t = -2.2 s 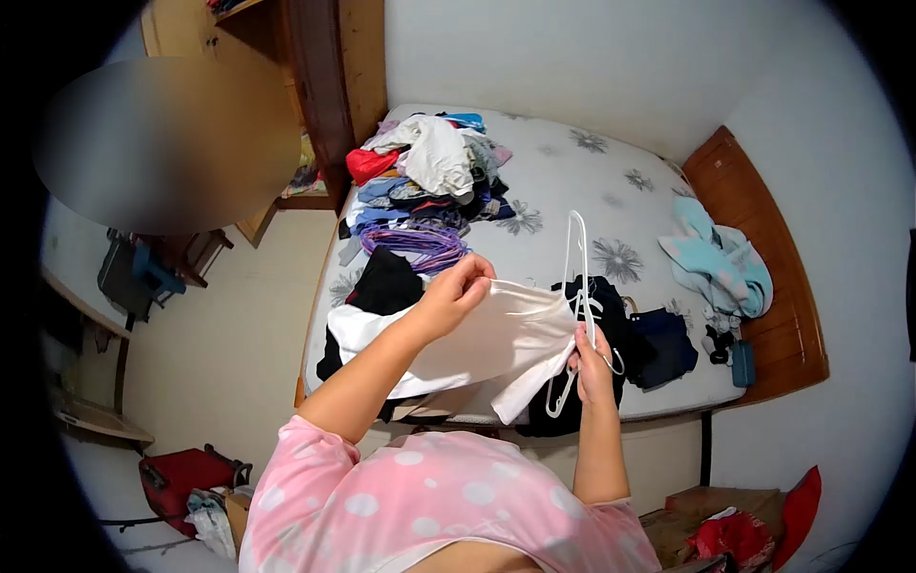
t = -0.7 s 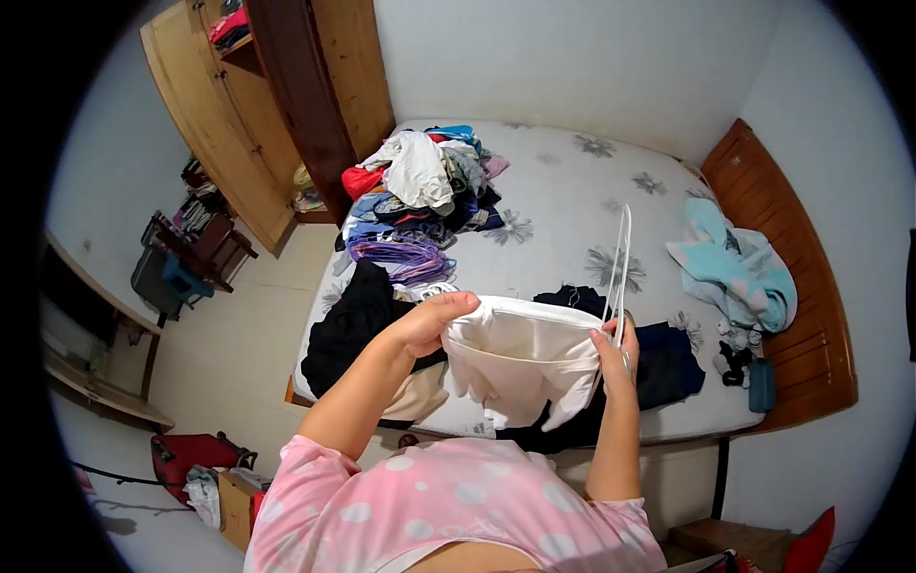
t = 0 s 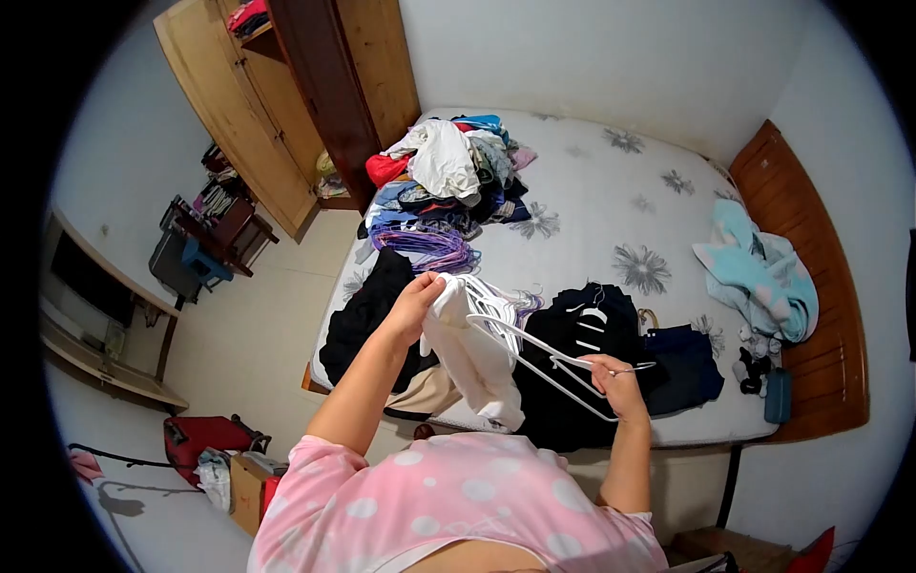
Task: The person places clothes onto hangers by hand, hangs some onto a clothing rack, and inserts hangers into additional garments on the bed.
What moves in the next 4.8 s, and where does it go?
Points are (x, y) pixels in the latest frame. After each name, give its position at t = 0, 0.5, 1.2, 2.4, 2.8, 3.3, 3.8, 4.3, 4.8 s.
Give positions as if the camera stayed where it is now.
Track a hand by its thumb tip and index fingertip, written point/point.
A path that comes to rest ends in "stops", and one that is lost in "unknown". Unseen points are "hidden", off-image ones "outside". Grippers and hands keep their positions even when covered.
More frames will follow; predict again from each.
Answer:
white T-shirt: (469, 355) (474, 364) (493, 314) (512, 352) (490, 341) (477, 354) (470, 352) (473, 348) (490, 347)
white plastic hanger: (558, 361) (535, 362) (541, 331) (545, 335) (519, 276) (528, 308) (512, 293) (500, 281) (495, 291)
left hand: (444, 278)/(448, 286) (460, 301)/(457, 292) (503, 364)/(521, 349) (505, 337)/(507, 328) (449, 285)/(444, 269) (445, 306)/(443, 290) (428, 297)/(426, 279) (425, 292)/(423, 277) (417, 293)/(410, 286)
right hand: (590, 364)/(580, 360) (544, 362)/(538, 356) (542, 335)/(539, 330) (539, 340)/(544, 341) (555, 345)/(555, 338) (502, 342)/(498, 337) (522, 331)/(532, 332) (546, 346)/(540, 338) (596, 352)/(591, 315)

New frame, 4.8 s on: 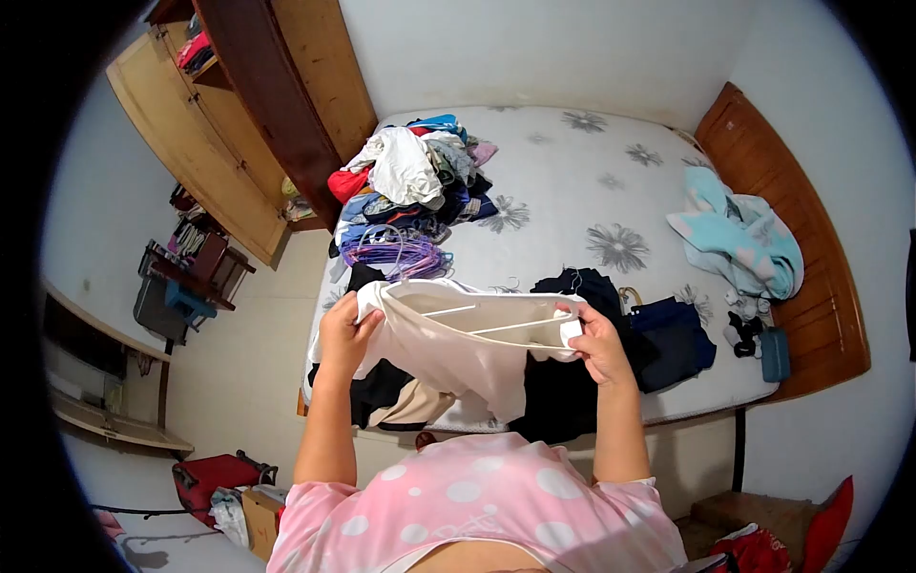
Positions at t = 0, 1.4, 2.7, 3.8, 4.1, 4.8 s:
white T-shirt: (461, 355) (450, 363) (470, 364) (484, 413) (515, 398) (541, 345)
white plastic hanger: (458, 298) (446, 300) (471, 291) (487, 355) (514, 364) (510, 319)
left hand: (381, 311)/(373, 305) (410, 331)/(385, 331) (378, 310)/(368, 298) (478, 356)/(491, 359) (502, 340)/(507, 352) (510, 323)/(516, 330)
right hand: (571, 345)/(561, 308) (541, 334)/(534, 320) (554, 316)/(556, 303) (533, 422)/(545, 423) (555, 394)/(563, 390) (586, 306)/(595, 295)

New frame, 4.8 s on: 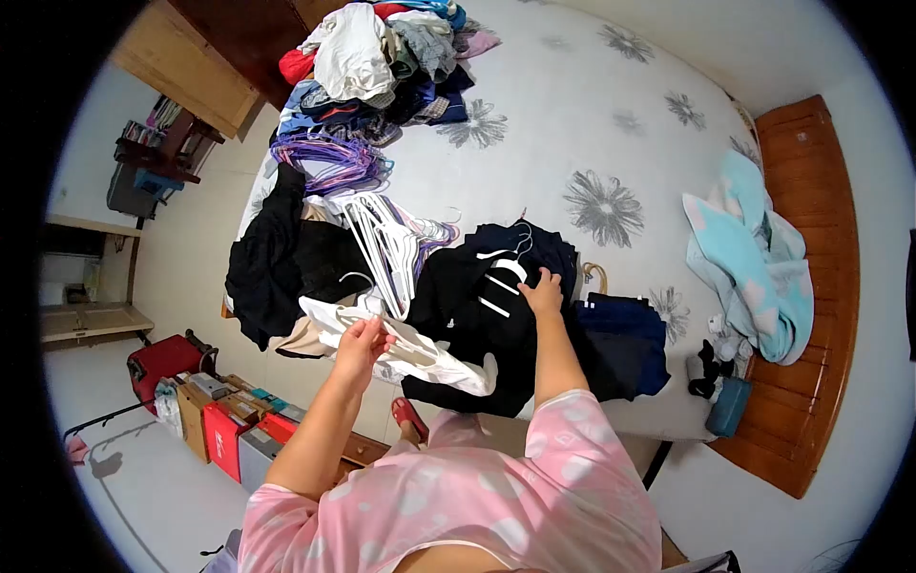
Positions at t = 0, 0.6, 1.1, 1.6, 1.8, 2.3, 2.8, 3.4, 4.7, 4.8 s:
white T-shirt: (408, 355) (397, 355) (351, 400) (248, 525) (226, 541) (186, 517) (139, 459) (116, 447) (103, 458) (103, 459)
white plastic hanger: (378, 311) (364, 311) (302, 364) (188, 492) (169, 512) (150, 497) (121, 460) (103, 448) (100, 478) (100, 479)
black polo shirt on a hanger: hidden hidden hidden (203, 488) (170, 505) (125, 510) (101, 466) (87, 440) hidden (84, 450)
black top on a hanger: (487, 322) (481, 325) (437, 365) (268, 520) (229, 525) (147, 486) (114, 445) (108, 424) (95, 442) (95, 441)
left hand: (375, 317)/(382, 326) (368, 325)/(377, 333) (301, 369)/(313, 372) (184, 494)/(192, 490) (172, 516)/(176, 511) (150, 496)/(148, 487) (121, 457)/(119, 454) (101, 445)/(100, 443) (101, 481)/(97, 477) (101, 483)/(98, 478)
right hand: (522, 285)/(541, 273) (509, 284)/(520, 269) (464, 331)/(476, 306) (255, 489)/(242, 471) (205, 495)/(191, 478) (141, 479)/(130, 471) (115, 437)/(106, 432) (105, 428)/(94, 421) unknown

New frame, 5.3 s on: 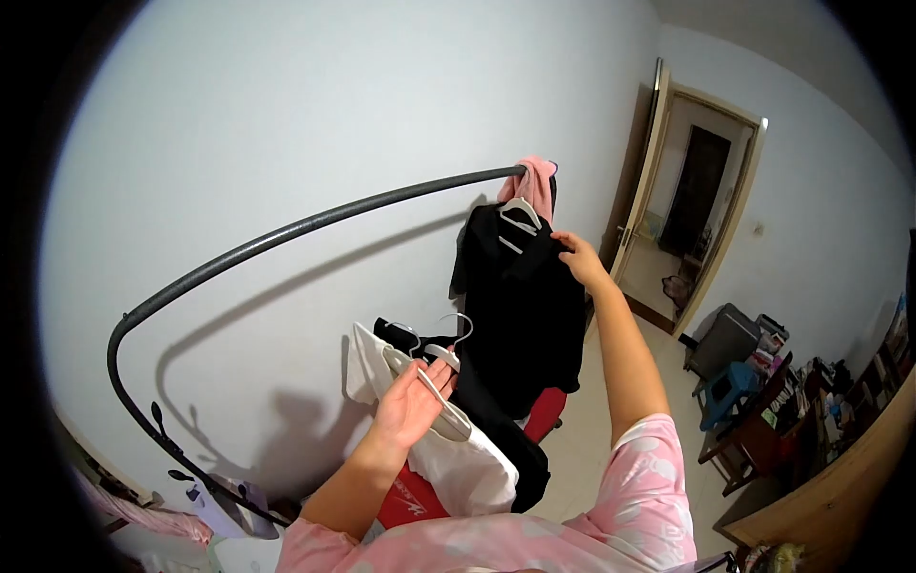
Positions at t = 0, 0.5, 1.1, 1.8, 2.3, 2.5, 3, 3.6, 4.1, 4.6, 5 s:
white T-shirt: (455, 458) (463, 453) (471, 449) (462, 446) (471, 438) (474, 435) (490, 412) (491, 314) (498, 320) (488, 349) (488, 349)
white plastic hanger: (421, 372) (429, 351) (431, 349) (413, 355) (436, 331) (446, 324) (472, 295) (496, 196) (495, 211) (502, 212) (502, 212)
black polo shirt on a hanger: (522, 301) (502, 288) (502, 288) (502, 288) hidden hidden hidden hidden hidden hidden hidden
black top on a hanger: (501, 430) (503, 406) (535, 360) (520, 316) (530, 378) stops
left hand: (413, 361)/(425, 364) (419, 339)/(431, 343) (419, 340)/(439, 334) (397, 349)/(417, 342) (418, 323)/(438, 315) (427, 312)/(448, 305) (450, 323)/(468, 309) (464, 360)/(475, 348) (435, 369)/(446, 359) (441, 401)/(453, 393) (559, 491)/(564, 490)
right hand: (559, 257)/(552, 238) (511, 417)/(508, 385) (565, 346)/(572, 344) (556, 260)/(570, 261) (505, 389)/(507, 352) (507, 416)/(514, 386) (535, 363)/(540, 365) (535, 267)/(545, 278) (528, 269)/(540, 274) (571, 374)/(579, 341) (582, 523)/(586, 516)

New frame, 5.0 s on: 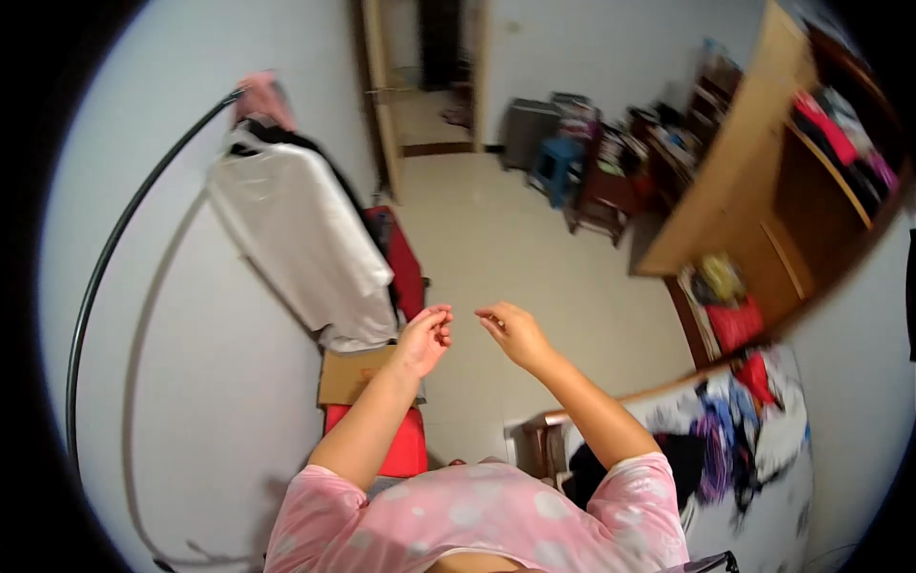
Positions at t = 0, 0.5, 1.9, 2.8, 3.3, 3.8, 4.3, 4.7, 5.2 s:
black garment: (666, 466) (666, 466) (666, 466) (698, 507) (688, 497) (742, 454) (748, 476) (694, 507) (687, 500)
left hand: (441, 313)/(445, 308) (588, 409)/(589, 406) (701, 512)/(701, 506) (727, 482)/(742, 472) (790, 479)/(793, 473) (794, 421)/(798, 412) (796, 435)/(799, 431) (790, 507)/(792, 503) (719, 476)/(726, 471)
right hand: (482, 322)/(481, 314) (634, 440)/(632, 433) (698, 535)/(704, 528) (763, 497)/(757, 492) (751, 491)/(762, 483) (811, 522)/(822, 509) (803, 544)/(812, 534) (768, 510)/(773, 501) (776, 517)/(779, 511)

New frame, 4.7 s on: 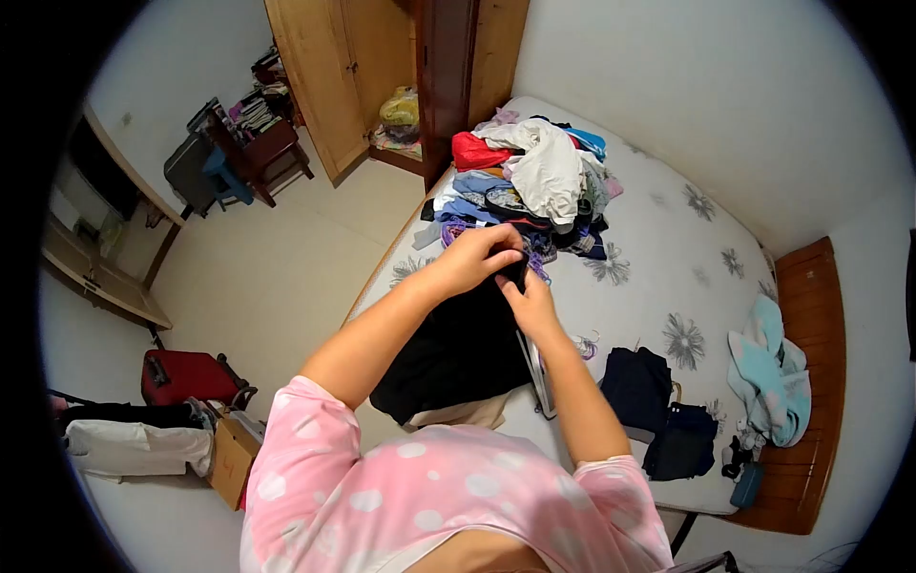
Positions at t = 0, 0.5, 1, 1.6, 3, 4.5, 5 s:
black garment: (465, 329) (469, 321) (513, 307) (508, 339) (479, 344) (443, 360) (472, 329)
white plastic hanger: hidden hidden hidden (553, 357) (545, 352) (523, 366) (544, 352)
left hand: (516, 257)/(514, 250) (419, 296)/(424, 284) (490, 285)/(492, 282) (485, 323)/(492, 331) (457, 350)/(463, 351) (459, 289)/(463, 277) (477, 330)/(493, 317)
right hand: (497, 283)/(504, 263) (535, 275)/(535, 264) (577, 297)/(578, 291) (570, 384)/(571, 385) (543, 388)/(547, 388) (546, 401)/(546, 392) (554, 379)/(547, 370)

